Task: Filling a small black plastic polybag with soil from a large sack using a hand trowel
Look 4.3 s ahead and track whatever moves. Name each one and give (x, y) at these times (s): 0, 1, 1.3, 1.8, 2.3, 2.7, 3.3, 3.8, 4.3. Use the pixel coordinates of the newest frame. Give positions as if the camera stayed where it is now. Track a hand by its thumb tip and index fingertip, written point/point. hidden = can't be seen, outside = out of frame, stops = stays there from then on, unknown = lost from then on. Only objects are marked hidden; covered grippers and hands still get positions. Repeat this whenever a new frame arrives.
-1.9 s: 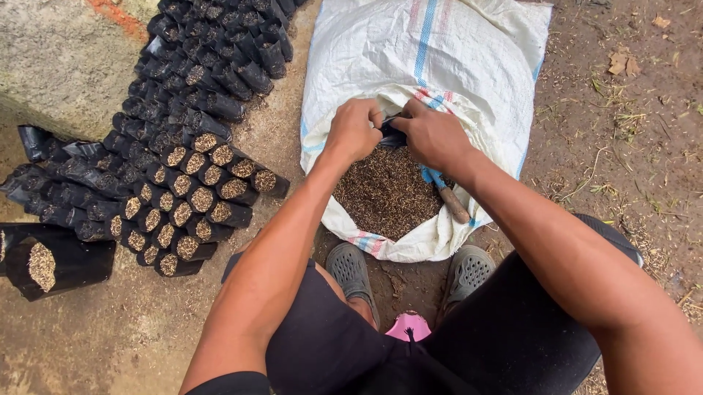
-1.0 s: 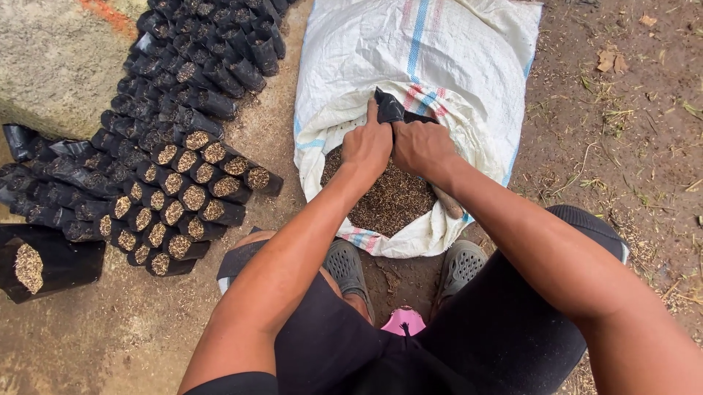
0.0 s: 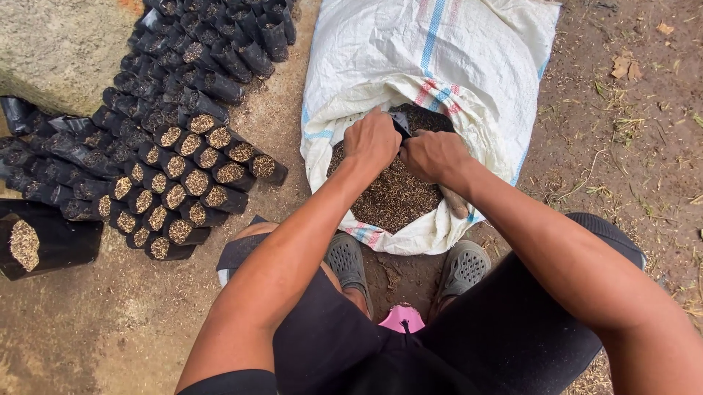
small black plastic polybag: (401, 126) (404, 137) (406, 129) (397, 151) (393, 152) (397, 167) (398, 167) (379, 150) (370, 159)
blue hand trowel with wooden handle: (448, 194) (448, 194) (448, 194) (448, 194) (448, 194) (448, 194) (448, 194) (448, 194) (438, 167)
left hand: (386, 135)/(384, 133) (388, 136)/(395, 129) (392, 113)/(404, 107) (369, 140)/(392, 139) (363, 154)/(380, 155) (374, 151)/(386, 153) (388, 144)/(402, 155) (357, 144)/(374, 153) (352, 150)/(368, 151)
right hand: (405, 149)/(416, 159) (407, 168)/(401, 156) (403, 150)/(400, 151) (398, 145)/(405, 147) (403, 153)/(395, 136) (399, 188)/(408, 188) (398, 190)/(408, 184) (463, 154)/(461, 148) (441, 190)/(444, 187)

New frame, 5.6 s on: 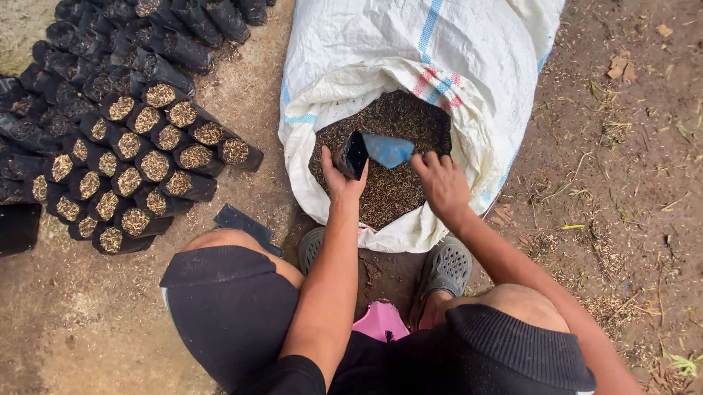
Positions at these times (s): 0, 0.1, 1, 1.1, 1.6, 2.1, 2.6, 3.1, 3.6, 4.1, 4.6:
small black plastic polybag: (351, 156) (350, 154) (366, 148) (368, 149) (382, 148) (387, 148) (388, 150) (384, 151) (386, 147) (389, 143) (388, 155)
blue hand trowel with wooden handle: (409, 157) (413, 164) (442, 181) (452, 178) (455, 175) (450, 165) (445, 160) (447, 159) (427, 159) (432, 193) (432, 193)
left hand: (325, 142)/(337, 153) (324, 143)/(336, 151) (340, 128)/(334, 127) (343, 128)/(336, 127) (359, 125)/(351, 123) (361, 128)/(354, 125) (362, 130)/(354, 127) (361, 132)/(355, 130) (372, 142)/(384, 142) (361, 135)/(388, 140) (356, 130)/(387, 137)
right hand: (429, 178)/(420, 166) (436, 185)/(424, 173) (453, 197)/(457, 189) (465, 198)/(468, 189) (476, 193)/(477, 182) (470, 182)/(475, 170) (464, 177)/(469, 164) (465, 183)/(467, 167) (438, 178)/(448, 146) (394, 141)/(401, 142) (391, 161)/(413, 164)

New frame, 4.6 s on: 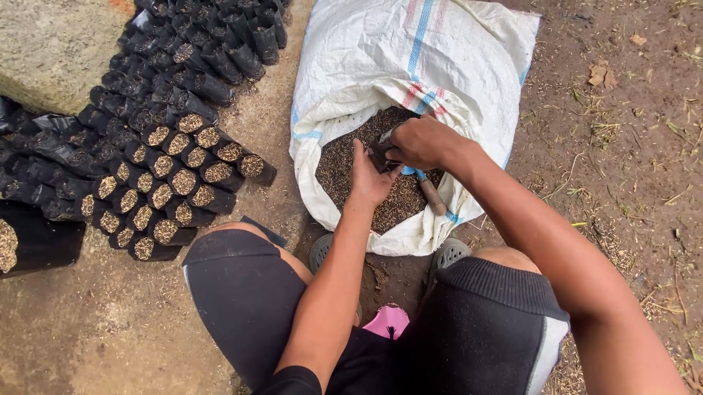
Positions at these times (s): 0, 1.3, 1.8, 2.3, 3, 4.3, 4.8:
left hand: (354, 136)/(382, 142) (358, 146)/(380, 151) (354, 147)/(382, 144) (358, 145)/(377, 148) (359, 148)/(376, 151) (360, 149)/(374, 144) (351, 151)/(368, 157)
right hand: (383, 154)/(403, 157) (375, 166)/(400, 169) (373, 156)/(386, 175) (371, 156)/(384, 157) (395, 175)/(388, 163) (381, 160)/(400, 174) (371, 157)/(391, 177)

